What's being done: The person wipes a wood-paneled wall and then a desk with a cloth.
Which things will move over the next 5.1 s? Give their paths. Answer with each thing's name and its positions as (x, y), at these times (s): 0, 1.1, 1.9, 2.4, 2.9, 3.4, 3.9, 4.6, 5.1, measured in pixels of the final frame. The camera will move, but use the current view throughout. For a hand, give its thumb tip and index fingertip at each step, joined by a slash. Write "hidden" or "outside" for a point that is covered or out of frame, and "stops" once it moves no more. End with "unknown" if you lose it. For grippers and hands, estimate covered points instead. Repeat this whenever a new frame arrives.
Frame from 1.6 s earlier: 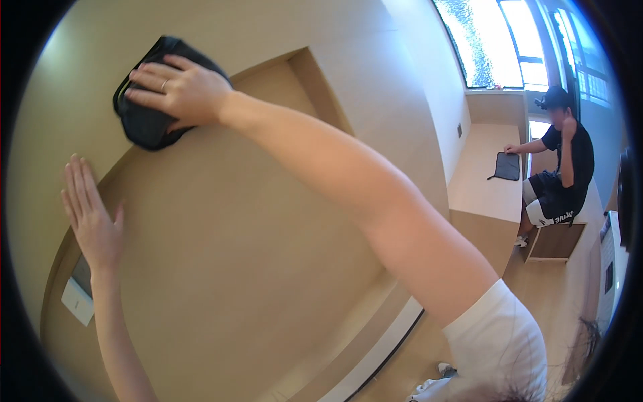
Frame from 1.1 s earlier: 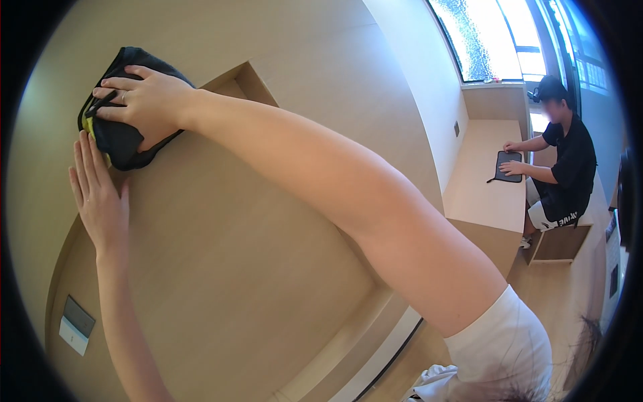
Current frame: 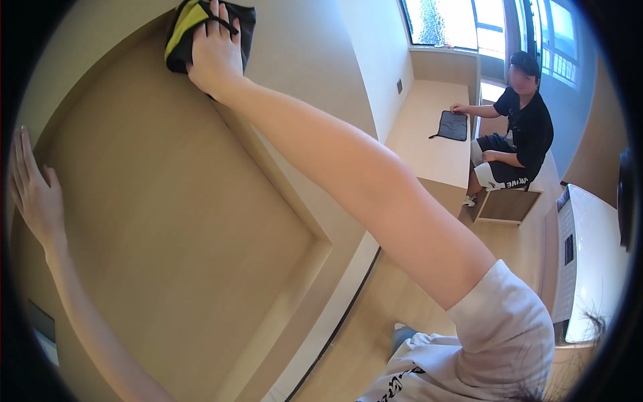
dark gray and yellow cleaning cloth: (209, 36) (129, 21) outside outside (271, 14) (211, 50) (318, 40) (325, 45) (332, 69)
right hand: (186, 63)/(201, 24) (119, 26)/outside unknown

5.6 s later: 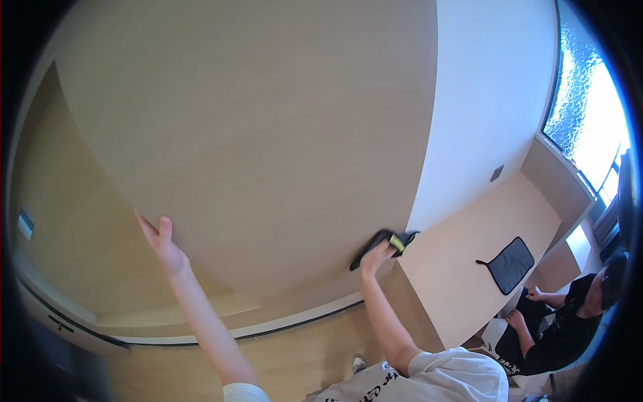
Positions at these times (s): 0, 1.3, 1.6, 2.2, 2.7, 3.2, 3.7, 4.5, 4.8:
dark gray and yellow cleaning cloth: (383, 247) (331, 176) (335, 263) outside (214, 40) (224, 129) (315, 254) (160, 83) (202, 197)
left hand: (164, 215)/(137, 198) (206, 202)/(175, 179) (213, 201)/(188, 179) (218, 199)/(187, 179) (220, 200)/(190, 184) (205, 201)/(189, 183) (191, 213)/(180, 191) (229, 229)/(242, 213) (244, 293)/(226, 285)
right hand: (386, 238)/(392, 237) (299, 186)/(319, 152) (318, 272)/(333, 248) outside outside (164, 59)/(184, 4) (286, 263)/(305, 235) (115, 52)/outside (133, 71)/(155, 18)

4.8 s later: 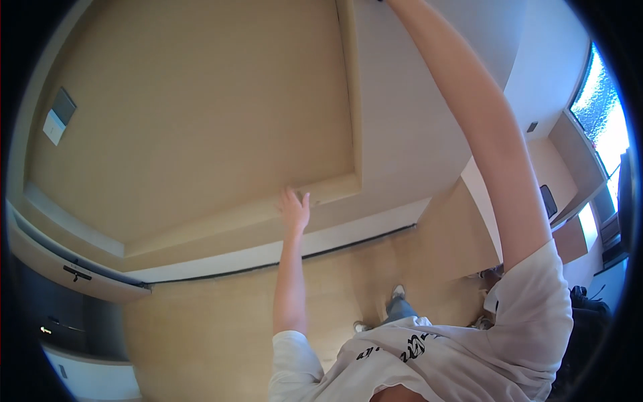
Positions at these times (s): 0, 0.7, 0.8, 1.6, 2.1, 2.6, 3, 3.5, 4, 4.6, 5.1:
dark gray and yellow cleaning cloth: (344, 53) (330, 194) (332, 198) (228, 229) (177, 251) (155, 253) (145, 255) (181, 243) (266, 216) (220, 230) (192, 239)
left hand: (308, 196)/(286, 188) (298, 229)/(286, 206) (298, 233)/(287, 209) (238, 248)/(226, 244) (174, 268)/(168, 268) (158, 245)/(153, 248) (145, 247)/(142, 250) (188, 235)/(182, 237) (286, 223)/(270, 205) (229, 241)/(223, 221) (201, 249)/(192, 232)
right hand: outside (330, 203)/(328, 185) (331, 208)/(330, 191) (232, 241)/(222, 225) (178, 255)/(170, 243) (188, 242)/(181, 240) (192, 243)/(187, 240) (205, 234)/(199, 233) (299, 221)/(292, 213) (225, 245)/(217, 229) (196, 254)/(193, 233)

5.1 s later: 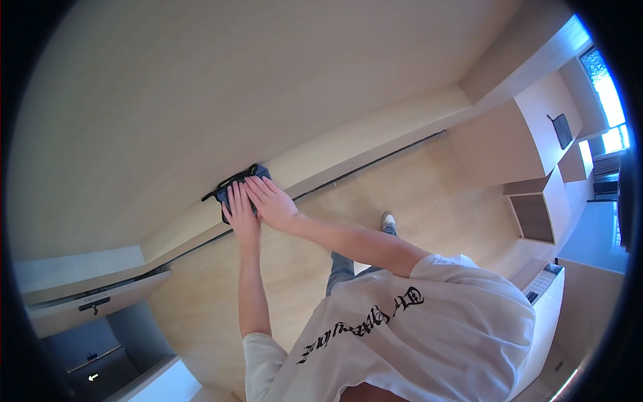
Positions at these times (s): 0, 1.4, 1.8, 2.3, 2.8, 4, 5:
dark gray and yellow cleaning cloth: (244, 193) (403, 121) (351, 143) (433, 112) (435, 116) (407, 117) (417, 126)
left hand: (257, 202)/(240, 183) (404, 133)/(406, 111) (352, 153)/(346, 131) (434, 118)/(434, 98) (349, 148)/(345, 130) (244, 215)/(229, 194) (237, 228)/(238, 204)
right hand: (257, 212)/(247, 184) (408, 137)/(418, 113) (360, 158)/(356, 131) (443, 142)/(449, 130) (445, 102)/(444, 103) (406, 104)/(422, 117) (418, 110)/(438, 125)

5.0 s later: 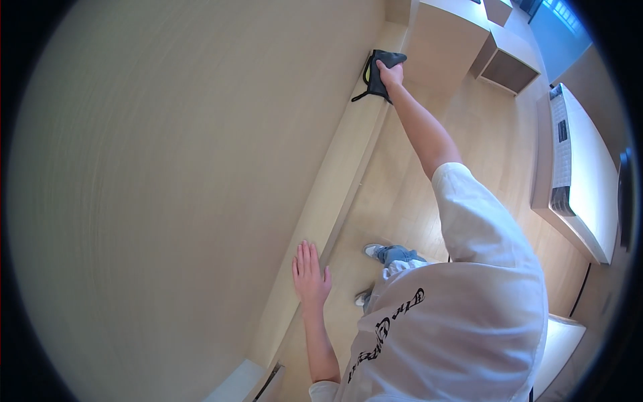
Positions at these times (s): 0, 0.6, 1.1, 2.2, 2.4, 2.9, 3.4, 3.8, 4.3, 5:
dark gray and yellow cleaning cloth: (384, 73) (326, 129) (267, 203) (339, 121) (322, 198) (285, 261) (299, 244) (340, 154) (345, 143) (266, 303)
left hand: (325, 268)/(311, 245) (298, 222)/(287, 183) (257, 284)/(229, 259) (270, 292)/(250, 282) (292, 296)/(274, 289) (242, 374)/(220, 383) (221, 395)/outside (225, 401)/outside (216, 400)/outside (223, 371)/(204, 386)
right hand: (375, 61)/(396, 60) (318, 116)/(351, 104) (255, 190)/(303, 177) (329, 108)/(357, 104) (312, 188)/(346, 174) (270, 252)/(312, 241) (285, 235)/(324, 220) (327, 142)/(367, 129) (333, 130)/(375, 120) (254, 297)/(287, 287)

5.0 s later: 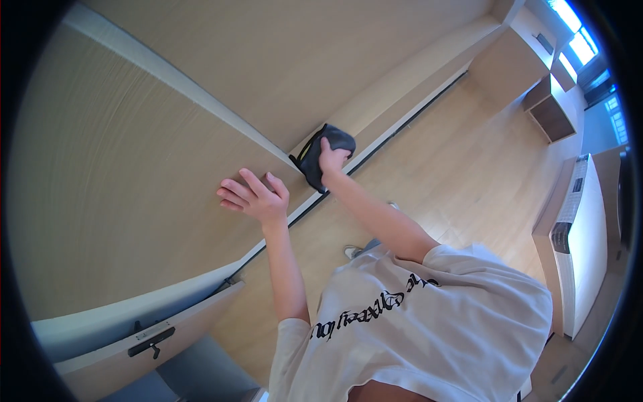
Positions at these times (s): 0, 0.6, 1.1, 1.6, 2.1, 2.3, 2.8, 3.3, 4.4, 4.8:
dark gray and yellow cleaning cloth: (323, 155) (406, 91) (433, 76) (338, 140) (297, 171) (272, 179) hidden hidden (69, 110) hidden
left hand: (267, 172)/(237, 168) (269, 182)/(239, 181) (267, 188)/(238, 189) (214, 211)/(177, 217) (218, 198)/(185, 199) (205, 216)/(169, 215) (141, 253)/(113, 266) stops
right hand: (320, 138)/(349, 150) (404, 76)/(429, 83) (430, 62)/(437, 74) (333, 125)/(355, 136) (290, 173)/(294, 162) (259, 195)/(270, 160) unknown

